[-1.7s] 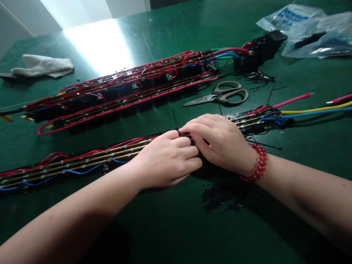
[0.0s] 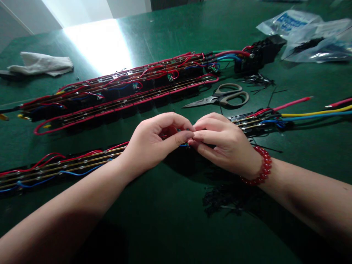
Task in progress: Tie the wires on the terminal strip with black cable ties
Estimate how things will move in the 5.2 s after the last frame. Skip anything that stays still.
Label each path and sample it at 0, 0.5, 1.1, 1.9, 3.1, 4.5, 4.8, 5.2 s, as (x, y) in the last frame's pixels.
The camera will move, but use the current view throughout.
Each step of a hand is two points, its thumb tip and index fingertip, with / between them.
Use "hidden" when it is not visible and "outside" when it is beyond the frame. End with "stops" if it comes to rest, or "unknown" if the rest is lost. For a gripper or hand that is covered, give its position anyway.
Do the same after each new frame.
black cable tie: (192, 133) (186, 129) (184, 131) (180, 129) (184, 136) hidden hidden hidden
left hand: (195, 134)/(192, 132) (186, 118)/(183, 116) (181, 112)/(179, 111) (177, 115)/(177, 113) (180, 130)/(183, 132) (181, 134)/(190, 137) (182, 134)/(189, 140) (186, 136)/(188, 142)

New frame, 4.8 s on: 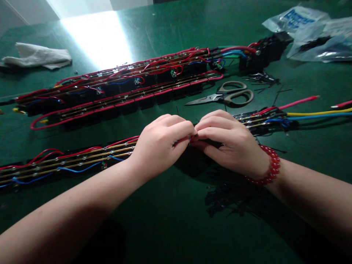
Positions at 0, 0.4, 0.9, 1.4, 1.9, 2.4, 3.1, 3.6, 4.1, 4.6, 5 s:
left hand: (186, 132)/(193, 138) (190, 134)/(191, 141) (190, 136)/(192, 142) (189, 136)/(192, 142) (189, 136)/(191, 141) (188, 136)/(192, 141) (188, 138)/(191, 137) (189, 138)/(191, 137) (190, 132)/(192, 133) (187, 133)/(194, 132) (184, 133)/(193, 134)
right hand: (195, 139)/(194, 143) (195, 140)/(195, 144) (195, 141)/(196, 145) (194, 141)/(197, 145) (194, 142)/(196, 144) (195, 141)/(196, 145) (196, 139)/(197, 140) (199, 138)/(195, 140) (196, 138)/(197, 138) (196, 138)/(215, 138) (196, 137)/(218, 139)

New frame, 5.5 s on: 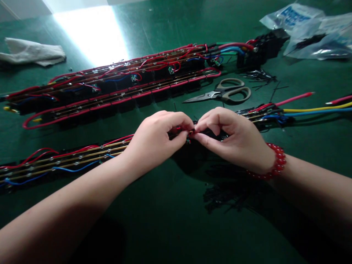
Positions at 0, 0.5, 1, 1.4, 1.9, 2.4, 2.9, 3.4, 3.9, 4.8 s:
black cable tie: (194, 130) (193, 129) (194, 126) (195, 129) (197, 132) (195, 134) (195, 134) (199, 132) (192, 134) (194, 140)
left hand: (183, 131)/(191, 131) (183, 131)/(189, 134) (188, 135)/(188, 135) (188, 137)/(189, 136) (192, 136)/(189, 138) (194, 137)/(191, 138) (186, 136)/(188, 139) (185, 138)/(187, 143) (185, 138)/(185, 141) (183, 139)/(190, 138)
right hand: (194, 134)/(215, 137) (197, 133)/(220, 136) (196, 133)/(197, 125) (199, 132)/(190, 129) (199, 130)/(199, 133) (196, 134)/(196, 138) (197, 133)/(198, 136) (202, 131)/(207, 129) (194, 143)/(194, 132) (198, 144)/(202, 148)

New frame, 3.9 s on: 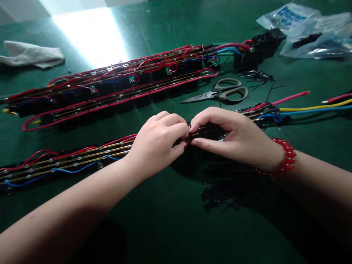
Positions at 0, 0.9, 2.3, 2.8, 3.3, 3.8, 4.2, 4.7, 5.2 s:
left hand: (183, 138)/(183, 140) (181, 139)/(188, 138) (182, 138)/(188, 135) (184, 136)/(187, 135) (184, 138)/(187, 136) (188, 142)/(189, 140) (189, 171)/(193, 156) (198, 182)/(203, 176) (196, 179)/(192, 177)
right hand: (191, 143)/(191, 132) (195, 144)/(200, 147) (199, 143)/(199, 145) (198, 143)/(201, 148) (198, 143)/(201, 148) (200, 142)/(202, 146) (198, 143)/(201, 149) (200, 141)/(201, 148) (196, 142)/(199, 147)

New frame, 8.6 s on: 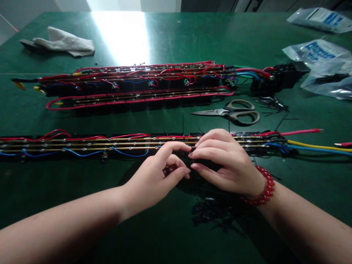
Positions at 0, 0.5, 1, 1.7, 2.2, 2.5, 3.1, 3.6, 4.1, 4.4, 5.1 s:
black cable tie: (191, 160) (194, 162) (196, 167) (195, 166) (195, 167) (196, 166) (199, 162) (196, 168) stops
left hand: (187, 169)/(191, 150) (188, 170)/(192, 155) (187, 167)/(190, 161) (189, 170)/(191, 164) (189, 170)/(190, 163) (189, 170)/(190, 163) (190, 173)/(186, 173) (189, 175)/(189, 176) (188, 176)/(189, 177) (188, 176)/(188, 178) (185, 174)/(191, 168)
right hand: (190, 165)/(191, 159) (194, 158)/(195, 159) (201, 151)/(194, 152) (200, 152)/(194, 153) (199, 150)/(193, 152) (200, 151)/(193, 152) (208, 152)/(202, 155) (204, 151)/(198, 154) stops

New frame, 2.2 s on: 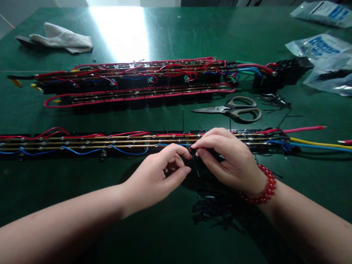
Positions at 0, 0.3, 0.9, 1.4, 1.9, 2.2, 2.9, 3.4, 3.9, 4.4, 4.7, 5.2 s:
left hand: (189, 169)/(190, 161) (188, 169)/(190, 161) (190, 171)/(186, 171) (188, 173)/(188, 174) (188, 174)/(189, 175) (188, 174)/(188, 176) (185, 172)/(190, 166) (186, 174)/(191, 166) (186, 178)/(182, 180) (173, 168)/(179, 169) (174, 167)/(181, 168) (187, 169)/(184, 170)
right hand: (199, 148)/(192, 150) (200, 149)/(193, 149) (208, 149)/(202, 153) (204, 149)/(198, 152) (204, 150)/(197, 155) (204, 149)/(198, 155) (203, 150)/(197, 153) (200, 153)/(196, 154) (201, 151)/(193, 150) (200, 151)/(193, 151) (200, 151)/(193, 151) (193, 161)/(191, 159)

